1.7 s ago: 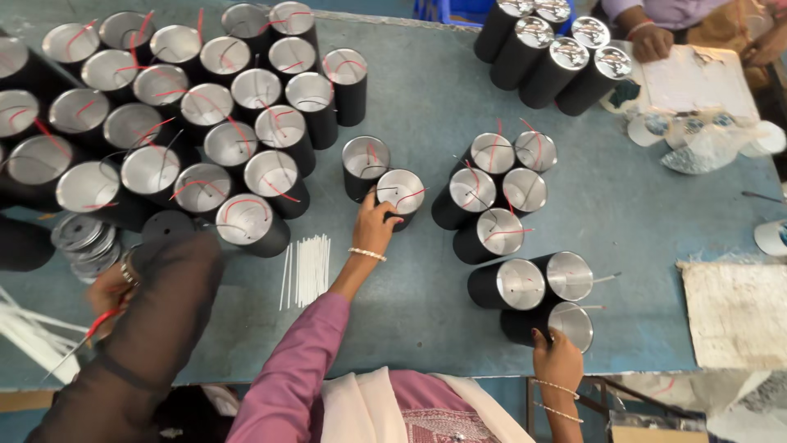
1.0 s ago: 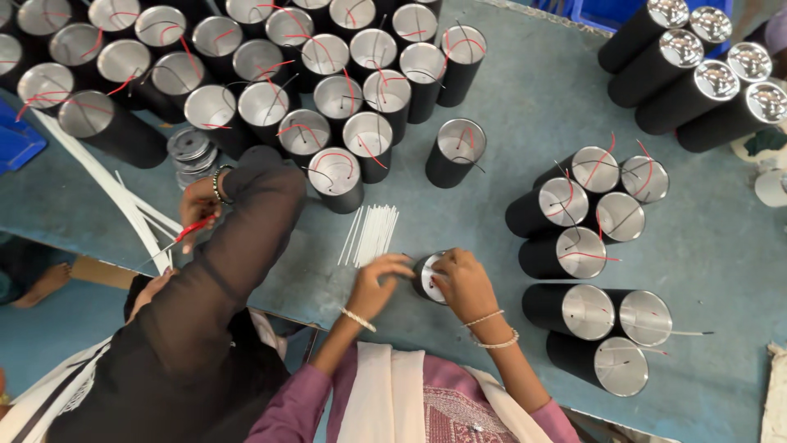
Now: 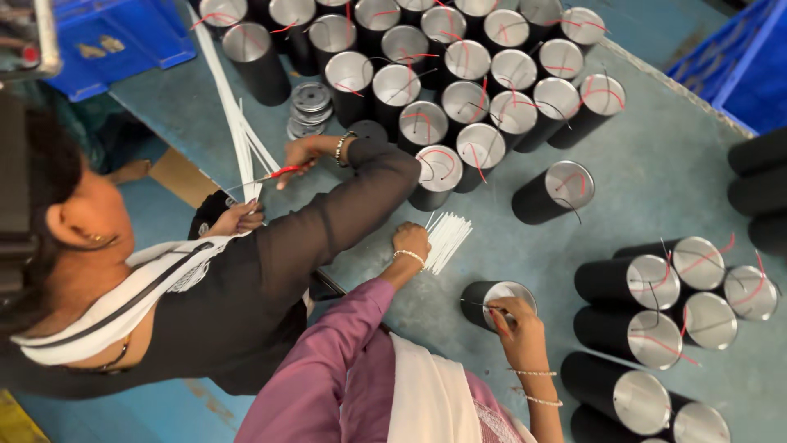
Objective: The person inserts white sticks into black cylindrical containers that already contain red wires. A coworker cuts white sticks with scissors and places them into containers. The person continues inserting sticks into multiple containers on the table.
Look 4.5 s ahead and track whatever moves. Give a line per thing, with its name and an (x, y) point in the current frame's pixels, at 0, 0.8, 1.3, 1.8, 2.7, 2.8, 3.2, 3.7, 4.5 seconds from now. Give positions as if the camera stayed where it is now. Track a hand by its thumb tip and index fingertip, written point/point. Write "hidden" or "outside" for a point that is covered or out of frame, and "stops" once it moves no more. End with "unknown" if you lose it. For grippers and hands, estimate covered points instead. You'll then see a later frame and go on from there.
thin white stick: hidden (484, 237) (462, 214) (457, 201) (453, 188) (455, 194) (451, 192) (448, 192) (455, 174)
thin white stick: hidden (483, 234) (461, 213) (456, 199) (452, 186) (455, 192) (450, 191) (447, 190) (454, 173)
left hand: (428, 238)/(417, 228) (483, 253)/(490, 252) (461, 219)/(465, 220) (457, 206)/(461, 207) (452, 192)/(456, 194) (450, 193)/(456, 194) (448, 195)/(453, 196) (443, 192)/(448, 192) (457, 189)/(462, 186)
right hand: (494, 311)/(493, 303) (514, 295)/(512, 291) (487, 263)/(485, 262) (480, 250)/(479, 250) (473, 232)/(473, 233) (473, 231)/(473, 232) (470, 229)/(470, 231) (469, 230)/(468, 232) (475, 229)/(474, 230)

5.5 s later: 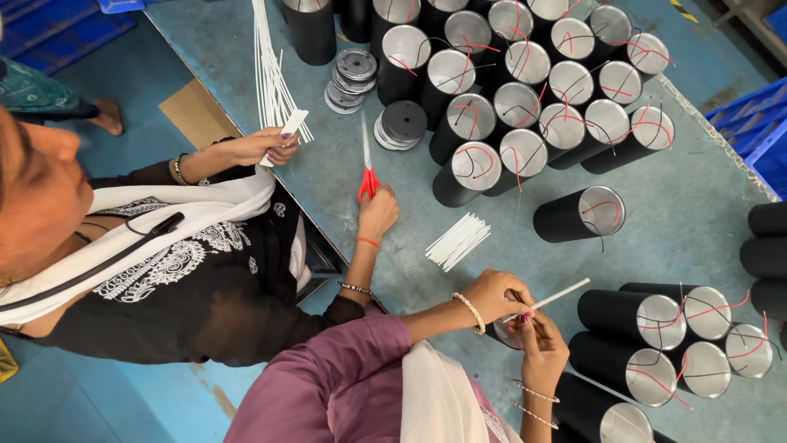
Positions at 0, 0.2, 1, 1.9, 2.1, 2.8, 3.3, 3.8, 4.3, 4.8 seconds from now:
thin white stick: (551, 299) (551, 294) (574, 333) (517, 291) hidden hidden hidden hidden hidden hidden
thin white stick: (553, 297) (565, 286) (554, 291) (501, 246) (498, 235) (493, 229) (476, 236) (473, 235) (483, 227) (562, 261)
left hand: (530, 313)/(528, 305) (532, 305)/(533, 299) (535, 309)/(537, 311) (497, 258)/(501, 259) (496, 247)/(498, 248) (496, 228)/(493, 229) (484, 251)/(481, 234) (476, 247)/(478, 237) (488, 256)/(486, 254) (487, 273)/(493, 268)
right hand: (527, 320)/(525, 310) (539, 317)/(541, 310) (539, 326)/(543, 324) (513, 290)/(519, 287) (512, 283)/(523, 274) (515, 267)/(510, 262) (501, 286)/(504, 284) (492, 278)/(490, 275) (491, 276)/(490, 272) (521, 280)/(524, 277)

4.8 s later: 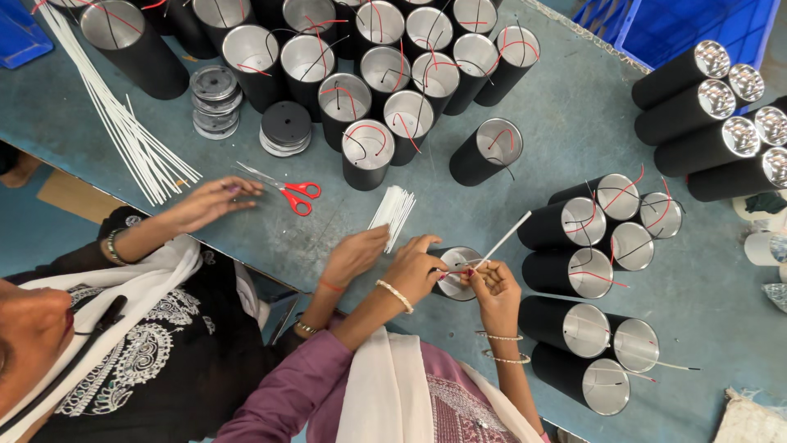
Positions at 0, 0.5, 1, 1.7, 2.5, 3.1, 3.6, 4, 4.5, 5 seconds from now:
black cylindrical container with wires: (455, 273) (455, 273) (455, 273) (455, 273) (455, 273) (455, 273) (438, 262) (448, 268) (677, 294) (611, 286)
black cylindrical container with wires: (563, 224) (563, 224) (563, 224) (563, 224) (563, 224) (563, 224) (563, 224) (563, 224) (563, 224) (542, 211)
black cylindrical container with wires: (626, 246) (626, 246) (626, 246) (626, 246) (626, 246) (626, 246) (626, 246) (626, 246) (626, 246) (601, 234)
black cylindrical container with wires: (569, 272) (569, 272) (569, 272) (569, 272) (569, 272) (569, 272) (569, 272) (569, 272) (569, 272) (544, 263)
thin white stick: (503, 240) (494, 236) (506, 291) (502, 283) (445, 282) (454, 267) hidden hidden hidden hidden
left hand: (440, 277)/(445, 270) (445, 276)/(440, 269) (447, 280)/(445, 271) (444, 282)/(446, 274) (421, 274)/(423, 269) (393, 268)/(393, 258) (388, 262)/(387, 249) (400, 257)/(401, 240) (548, 250)/(568, 218) (564, 239)/(566, 241)
right hand: (474, 273)/(475, 268) (471, 273)/(472, 262) (468, 286)/(468, 279) (471, 290)/(472, 288) (438, 288)/(440, 289) (459, 270)/(458, 261) (450, 268)/(463, 247) (472, 277)/(475, 268) (702, 316)/(691, 312) (627, 292)/(625, 280)

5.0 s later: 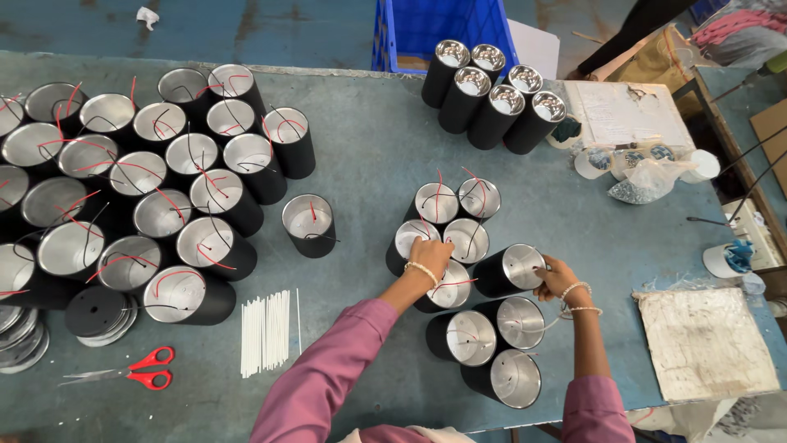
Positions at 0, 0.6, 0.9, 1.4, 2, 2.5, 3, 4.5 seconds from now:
black cylindrical container with wires: (412, 245) (328, 291) (314, 299) (301, 317) stops
black cylindrical container with wires: (464, 242) (381, 293) (367, 303) (353, 318) stops
black cylindrical container with wires: (444, 287) (357, 344) (345, 356) (321, 375) stops
black cylindrical container with wires: (433, 206) (430, 209) (418, 223) (389, 254) (380, 276) stops
black cylindrical container with wires: (477, 201) (475, 199) (464, 218) (425, 286) (420, 301) (402, 329) stops
thin white stick: hidden hidden hidden hidden hidden (288, 327) (286, 345) (410, 288)
small bunch of white sticks: hidden hidden hidden hidden hidden (287, 333) (287, 349) (351, 322)
left hand: (450, 253)/(453, 254) (364, 312)/(363, 315) (353, 318)/(362, 314) (284, 324)/(273, 318) (290, 311)/(283, 316) (289, 329)/(306, 323) (287, 332)/(306, 333) (367, 332)/(367, 323)
right hand: (528, 265)/(524, 253) (458, 226)/(436, 201) (455, 219)/(442, 218) (427, 256)/(420, 251) (434, 268)/(438, 254) (310, 326)/(305, 319) (256, 334)/(266, 333) (385, 311)/(384, 303)

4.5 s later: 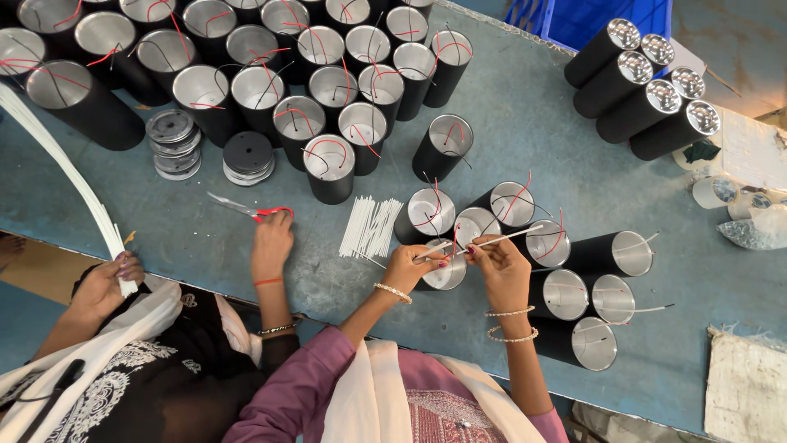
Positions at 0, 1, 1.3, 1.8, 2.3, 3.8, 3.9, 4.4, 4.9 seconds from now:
thin white stick: (507, 236) (517, 237) (509, 240) (495, 259) (490, 259) (454, 256) (454, 257) hidden hidden
small bunch of white sticks: (432, 251) (439, 252) (440, 254) (448, 253) (447, 261) (357, 250) (354, 251) (342, 224) (386, 227)
left hand: (444, 264)/(445, 258) (446, 266)/(449, 259) (448, 267)/(451, 260) (442, 265)/(439, 260) (436, 268)/(431, 265) (374, 251)/(379, 255) (371, 251)/(377, 256) (361, 242)/(364, 239) (396, 226)/(405, 226)
right hand: (475, 248)/(476, 242) (482, 247)/(481, 246) (477, 250)/(477, 249) (470, 262)/(465, 255) (470, 264)/(465, 259) (440, 268)/(446, 262) (436, 272)/(443, 267) (429, 267)/(433, 268) (436, 240)/(440, 236)

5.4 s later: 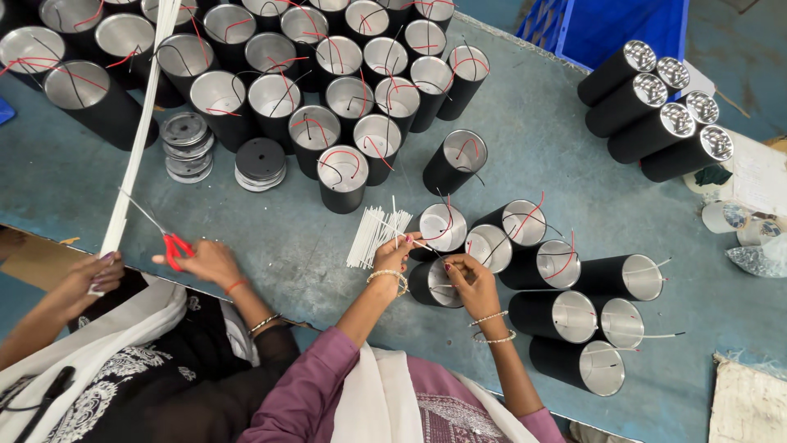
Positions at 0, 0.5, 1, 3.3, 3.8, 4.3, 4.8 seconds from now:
small bunch of white sticks: (401, 234) (398, 233) (399, 232) hidden (444, 227) (448, 234) (416, 228)
left hand: (415, 232)/(425, 232) (414, 235)/(423, 235) (415, 234)/(425, 235) (463, 241)/(461, 246) (454, 247)/(459, 264) (455, 254)/(459, 267) (423, 239)/(434, 238)
right hand: (448, 267)/(445, 263) (450, 270)/(446, 267) (447, 267)/(444, 264) (441, 252)/(441, 246) (450, 276)/(451, 268) (454, 272)/(457, 271) (441, 281)/(443, 277)

